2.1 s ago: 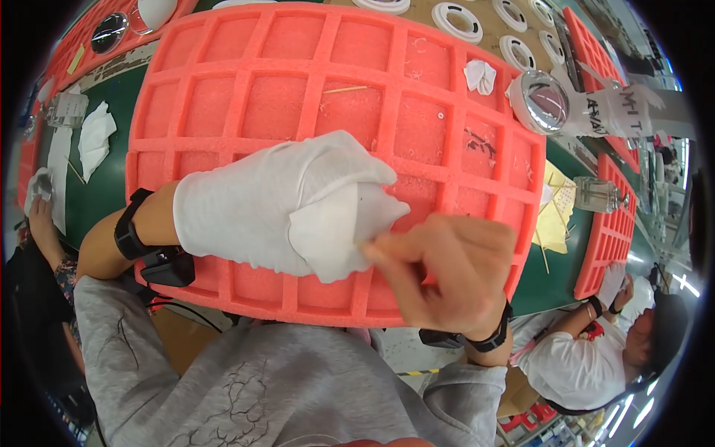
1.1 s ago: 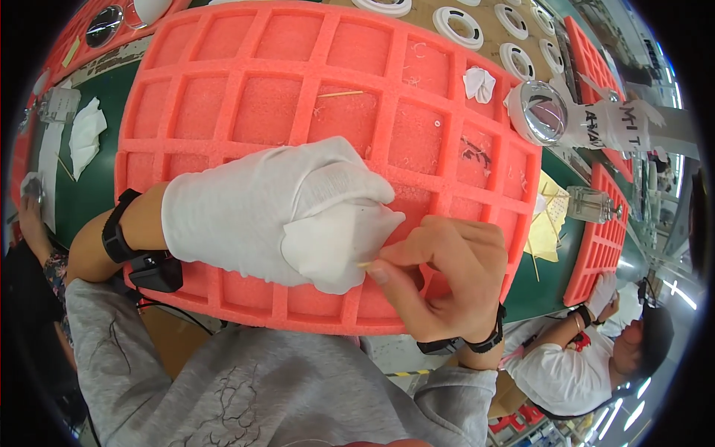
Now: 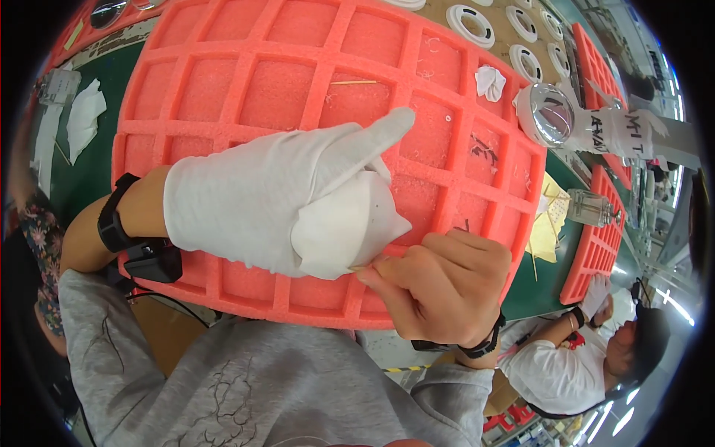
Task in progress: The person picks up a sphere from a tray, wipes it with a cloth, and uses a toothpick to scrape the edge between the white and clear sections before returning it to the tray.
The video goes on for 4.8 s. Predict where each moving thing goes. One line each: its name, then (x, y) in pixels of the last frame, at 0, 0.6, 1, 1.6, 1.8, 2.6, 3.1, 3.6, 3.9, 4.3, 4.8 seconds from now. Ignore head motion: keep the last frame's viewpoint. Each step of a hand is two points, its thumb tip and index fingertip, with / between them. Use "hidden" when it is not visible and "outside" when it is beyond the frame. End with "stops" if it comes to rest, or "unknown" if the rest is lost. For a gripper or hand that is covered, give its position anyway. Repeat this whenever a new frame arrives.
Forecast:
white and clear sphere: (344, 218) (372, 236) (376, 230) (329, 236) (329, 235) (329, 229) (348, 231) (354, 240) (367, 256) (390, 245) (399, 250)
white wiping cloth: (349, 226) (385, 206) (419, 214) (369, 259) (349, 264) (339, 265) (362, 265) (358, 285) (374, 302) (387, 278) (399, 283)
wooden toothpick: (359, 268) (447, 221) (451, 233) (382, 258) (372, 249) (357, 258) (369, 264) (378, 278) (384, 296) (401, 268) (405, 283)
left hand: (345, 273)/(420, 131) (341, 311)/(456, 112) (351, 283)/(471, 152) (333, 266)/(394, 187) (329, 271)/(381, 202) (329, 269)/(384, 208) (347, 263)/(409, 209) (343, 288)/(427, 218) (350, 303)/(428, 237) (372, 282)/(439, 229) (377, 270)/(459, 227)
right hand: (380, 260)/(397, 270) (434, 220)/(450, 224) (446, 230)/(464, 232) (394, 253)/(409, 256) (384, 253)/(399, 257) (372, 255)/(393, 266) (392, 253)/(411, 262) (387, 287)/(402, 288) (393, 304)/(393, 295) (407, 293)/(397, 298) (410, 292)/(396, 319)

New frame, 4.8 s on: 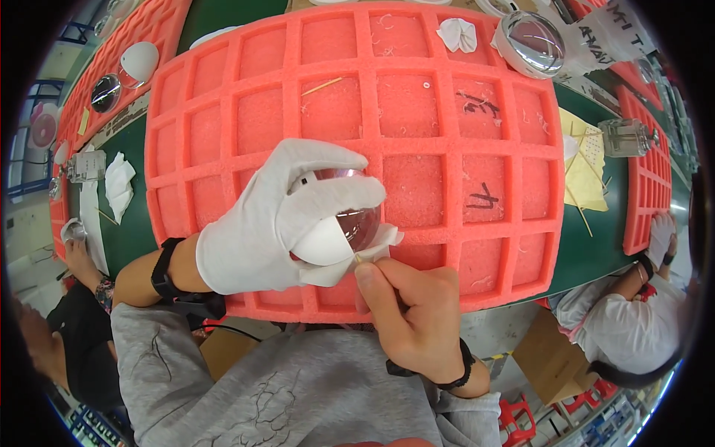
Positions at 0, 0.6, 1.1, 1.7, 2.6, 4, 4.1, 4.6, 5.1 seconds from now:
white and clear sphere: (336, 227) (332, 217) (324, 206) (342, 213) (336, 211) (311, 202) (319, 205) (327, 210) (328, 209)
white wiping cloth: (352, 259) (342, 247) (335, 251) (352, 256) (351, 253) (320, 207) (325, 238) (337, 239) (353, 211)
wooden toothpick: (359, 258) (349, 237) (346, 243) (360, 251) (362, 252) (322, 203) (338, 237) (346, 240) (349, 205)
left hand: (339, 251)/(378, 190) (353, 253)/(375, 182) (344, 249)/(352, 160) (365, 250)/(374, 172) (363, 263)/(352, 149) (331, 225)/(328, 150) (335, 224)/(331, 153) (345, 227)/(343, 165) (359, 231)/(362, 154)
right hand: (359, 266)/(362, 296) (353, 248)/(352, 283) (349, 250)/(350, 276) (365, 255)/(361, 282) (377, 261)/(365, 302) (335, 221)/(369, 300) (339, 229)/(374, 305) (354, 229)/(390, 314) (369, 235)/(400, 323)

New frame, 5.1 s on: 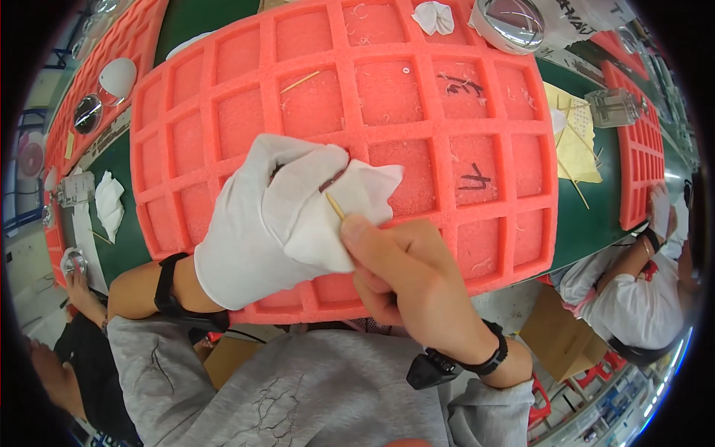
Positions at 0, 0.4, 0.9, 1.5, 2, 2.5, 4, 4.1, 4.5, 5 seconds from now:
white and clear sphere: (315, 212) (357, 218) (358, 226) (331, 224) (317, 230) (314, 226) (324, 205) (321, 207) (328, 236) (295, 237)
white wiping cloth: (341, 212) (385, 254) (403, 251) (369, 261) (340, 278) (340, 263) (362, 249) (349, 254) (352, 267) (327, 267)
wooden toothpick: (336, 207) (389, 254) (400, 262) (375, 297) (354, 256) (342, 251) (368, 257) (355, 260) (367, 269) (344, 264)
left hand: (350, 231)/(344, 152) (378, 233)/(379, 162) (380, 252)/(380, 168) (358, 269)/(355, 167) (333, 277)/(341, 175) (336, 261)/(345, 173) (351, 265)/(339, 153) (351, 263)/(338, 156) (343, 267)/(368, 188) (310, 290)/(307, 183)
right hand: (360, 236)/(399, 323) (392, 235)/(425, 323) (406, 239)/(436, 327) (393, 313)/(414, 345) (382, 277)/(371, 265) (366, 271)/(364, 254) (381, 273)/(378, 271) (369, 275)/(367, 274) (379, 291)/(376, 297) (358, 289)/(358, 276)

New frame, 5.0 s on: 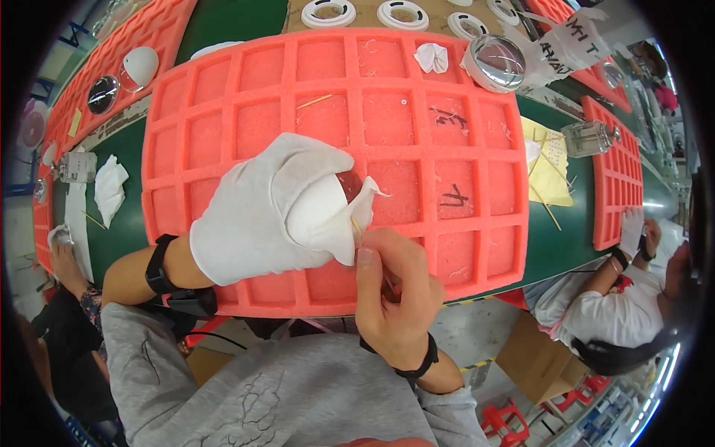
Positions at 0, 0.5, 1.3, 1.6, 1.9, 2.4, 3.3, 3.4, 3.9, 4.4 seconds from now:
white and clear sphere: (322, 206) (308, 199) (323, 193) (343, 186) (340, 185) (295, 200) (323, 197) (325, 197) (342, 194) (349, 193)
white wiping cloth: (344, 229) (331, 221) (338, 214) (363, 184) (352, 190) (312, 207) (338, 195) (344, 190) (354, 232) (361, 222)
wooden toothpick: (357, 228) (340, 220) (349, 216) (354, 185) (351, 192) (326, 197) (338, 180) (340, 188) (358, 236) (364, 226)
left hand: (324, 254)/(339, 165) (316, 233)/(327, 160) (333, 199)/(352, 167) (356, 198)/(373, 163) (355, 197)/(369, 164) (302, 217)/(312, 173) (336, 223)/(346, 157) (339, 218)/(346, 155) (364, 224)/(361, 155) (353, 229)/(382, 166)
right hand: (366, 250)/(369, 235) (348, 255)/(340, 223) (356, 247)/(339, 204) (375, 232)/(365, 190) (366, 234)/(358, 192) (337, 256)/(311, 210) (365, 246)/(346, 196) (370, 245)/(350, 193) (393, 280)/(367, 236) (387, 263)/(376, 228)

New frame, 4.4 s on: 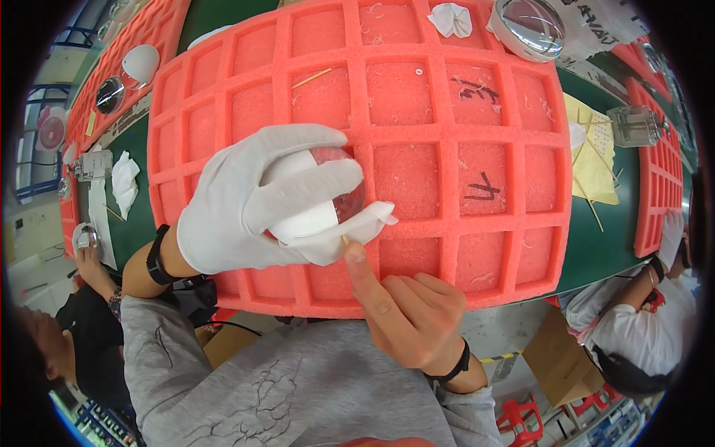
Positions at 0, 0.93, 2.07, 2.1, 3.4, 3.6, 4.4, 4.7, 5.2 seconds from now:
white and clear sphere: (315, 203) (297, 207) (283, 206) (280, 209) (304, 207) (298, 205) (289, 200) (289, 200) (304, 210)
white wiping cloth: (341, 236) (321, 193) (306, 199) (309, 202) (318, 235) (312, 232) (307, 201) (309, 205) (323, 238)
wooden toothpick: (345, 240) (314, 186) (305, 188) (311, 200) (329, 235) (323, 233) (313, 193) (317, 201) (330, 248)
left hand: (331, 243)/(350, 169) (317, 226)/(320, 168) (307, 227)/(327, 194) (305, 225)/(317, 192) (338, 234)/(321, 160) (333, 231)/(315, 160) (318, 223)/(314, 154) (319, 224)/(311, 154) (329, 240)/(330, 169)
right hand: (378, 284)/(353, 248) (343, 257)/(316, 200) (348, 277)/(316, 227) (346, 279)/(313, 228) (366, 286)/(340, 242) (372, 282)/(336, 231) (368, 267)/(324, 212) (369, 269)/(330, 217) (370, 297)/(333, 241)

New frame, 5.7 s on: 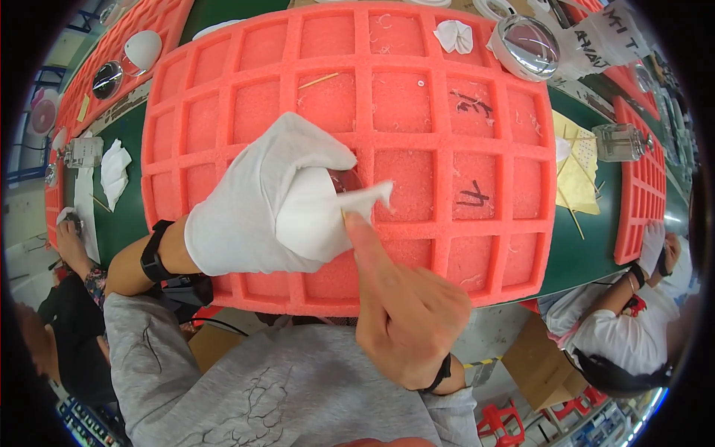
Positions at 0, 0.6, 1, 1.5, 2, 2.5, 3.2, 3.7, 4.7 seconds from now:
white and clear sphere: (318, 208) (315, 201) (316, 204) (313, 196) (314, 192) (321, 199) (321, 200) (321, 201) (317, 194)
white wiping cloth: (332, 220) (338, 232) (339, 244) (364, 213) (365, 203) (374, 210) (375, 213) (376, 215) (374, 207)
wooden toothpick: (343, 213) (341, 243) (348, 249) (352, 223) (345, 210) (351, 221) (350, 211) (351, 222) (344, 203)
left hand: (341, 237)/(344, 163) (345, 228)/(349, 162) (330, 256)/(349, 162) (334, 240)/(351, 161) (336, 226)/(353, 158) (345, 223)/(361, 172) unknown
right hand: (382, 273)/(357, 224) (379, 287)/(352, 241) (374, 281)/(357, 243) (380, 263)/(368, 228) (375, 248)/(363, 204) (383, 257)/(366, 211) (385, 259)/(367, 216) (385, 262)/(367, 212) (383, 260)/(362, 209)

